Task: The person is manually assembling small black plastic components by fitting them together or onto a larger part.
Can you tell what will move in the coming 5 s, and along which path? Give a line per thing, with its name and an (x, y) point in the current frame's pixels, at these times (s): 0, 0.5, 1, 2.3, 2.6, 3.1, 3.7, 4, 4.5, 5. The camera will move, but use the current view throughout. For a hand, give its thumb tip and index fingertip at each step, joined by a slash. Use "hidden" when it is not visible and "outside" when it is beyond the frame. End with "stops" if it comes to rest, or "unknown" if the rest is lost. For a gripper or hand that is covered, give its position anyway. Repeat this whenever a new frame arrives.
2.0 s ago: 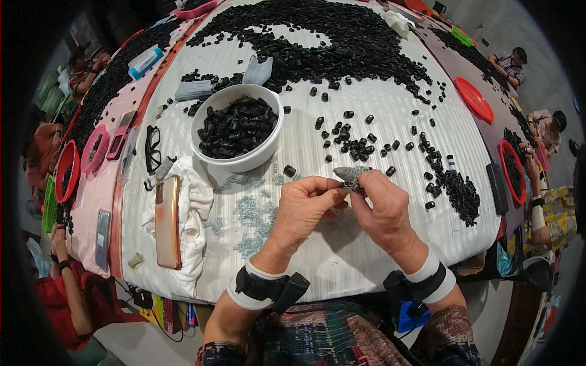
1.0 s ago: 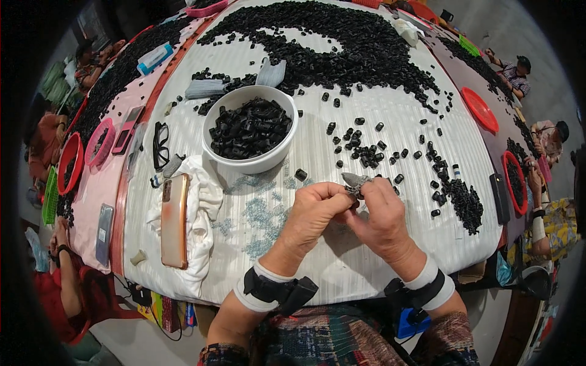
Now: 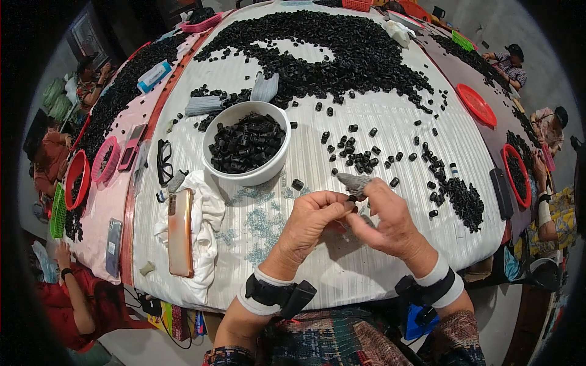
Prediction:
small black plastic part: hidden hidden hidden hidden (335, 184) (342, 188) (352, 199) (348, 201) (354, 201) (357, 199)
left hand: (347, 204)/(350, 204) (344, 194)/(349, 196) (342, 193)/(345, 198) (344, 201)/(343, 197) (334, 188)/(334, 182) (338, 192)/(340, 185) (349, 204)/(349, 196) (353, 208)/(352, 203) (356, 208)/(355, 201) (352, 205)/(354, 196)
right hand: (356, 213)/(359, 194) (369, 196)/(361, 179) (302, 132)/(300, 113) (354, 210)/(348, 193) (385, 203)/(381, 189) (376, 208)/(368, 196) (377, 201)/(373, 189) (368, 206)/(358, 195) (368, 203)/(365, 195) (368, 198)/(368, 189)

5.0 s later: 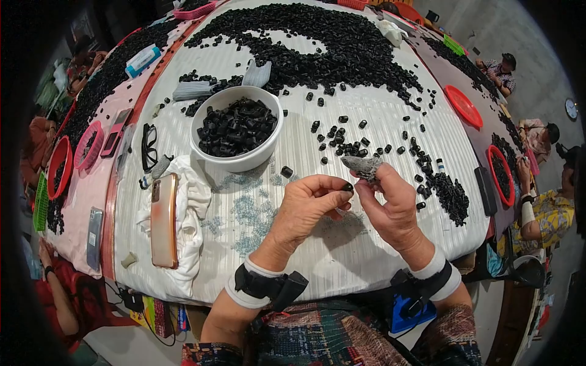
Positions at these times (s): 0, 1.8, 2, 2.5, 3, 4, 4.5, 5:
small black plastic part: (348, 188) (343, 183) (342, 184) (341, 184) (344, 184) (343, 185) (338, 185) (339, 195)
left hand: (343, 193)/(345, 185) (341, 189)/(341, 183) (340, 191)/(340, 184) (342, 191)/(340, 185) (343, 192)/(342, 187) (342, 191)/(340, 190) (331, 189)/(335, 189) (330, 188)/(335, 192)
right hand: (360, 187)/(361, 177) (354, 179)/(354, 166) (355, 182)/(355, 170) (352, 182)/(355, 172) (355, 184)/(356, 175) (356, 188)/(354, 180) (344, 196)/(349, 173) (334, 204)/(342, 182)

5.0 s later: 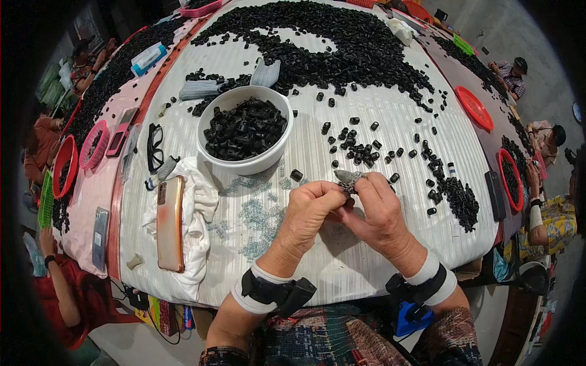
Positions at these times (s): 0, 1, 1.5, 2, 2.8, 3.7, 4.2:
left hand: (341, 193)/(345, 197) (342, 191)/(348, 195) (346, 193)/(351, 197) (343, 191)/(348, 192) (320, 169)/(338, 180) (325, 175)/(332, 183) (322, 174)/(330, 180)
right hand: (345, 209)/(354, 187) (354, 206)/(362, 197) (354, 210)/(367, 178) (358, 205)/(360, 188) (290, 94)/(288, 91) (402, 174)/(406, 174) (394, 165)/(397, 162)

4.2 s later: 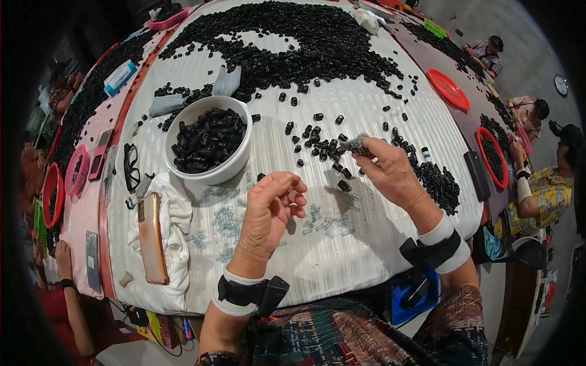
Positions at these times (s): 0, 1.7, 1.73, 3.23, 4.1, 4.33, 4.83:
small black plastic part: hidden (310, 186) (311, 186) (324, 193) (301, 175) (299, 173) (292, 170)
left hand: (284, 177)/(294, 181) (303, 183)/(304, 180) (303, 183)/(304, 180) (320, 196)/(320, 189) (300, 181)/(300, 173) (297, 180)/(297, 173) (291, 177)/(291, 171)
right hand: (360, 157)/(363, 154) (365, 194)/(358, 189) (364, 195)/(358, 189) (335, 193)/(330, 183) (361, 157)/(357, 148) (347, 157)/(342, 147) (345, 190)/(331, 179)

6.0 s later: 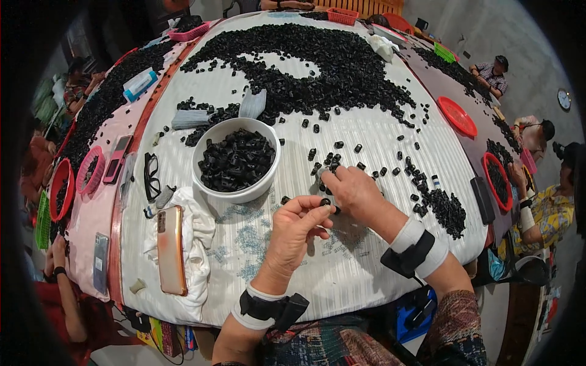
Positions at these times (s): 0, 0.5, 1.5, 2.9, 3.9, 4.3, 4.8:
small black plastic part: (325, 202) (333, 207) (337, 210) (337, 218) (343, 226) (343, 223) hidden
left hand: (324, 209)/(324, 203) (332, 212)/(331, 205) (336, 216)/(336, 210) (334, 219)/(336, 219) (335, 222)/(339, 225) (338, 223)/(341, 224) (329, 209)/(336, 212)
right hand: (339, 191)/(332, 180) (346, 188)/(341, 175) (348, 208)/(350, 196) (340, 230)/(347, 218) (343, 232)/(353, 228) (356, 227)/(358, 212) (341, 190)/(336, 177)

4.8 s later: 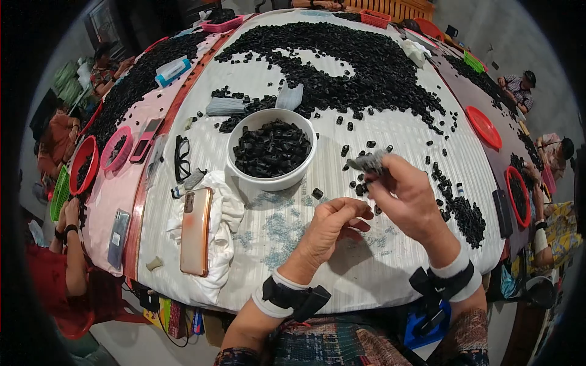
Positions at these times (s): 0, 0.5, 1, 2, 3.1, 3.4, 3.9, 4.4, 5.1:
small black plastic part: hidden hidden hidden (357, 202) (360, 204) (360, 206) (365, 203) (396, 208) (387, 209)
left hand: (358, 203)/(365, 208) (349, 196)/(359, 201) (348, 197)/(352, 202) (357, 202)/(358, 199) (356, 206)/(358, 198) (359, 209)/(361, 201) (368, 209)/(367, 197) (401, 216)/(399, 201) (379, 208)/(380, 201)
right hand: (373, 186)/(369, 173) (342, 140)/(338, 128) (408, 199)/(410, 192) (385, 213)/(385, 192) (390, 252)/(387, 245) (391, 252)/(390, 245) (407, 235)/(408, 222) (419, 223)/(425, 209) (406, 215)/(409, 199)

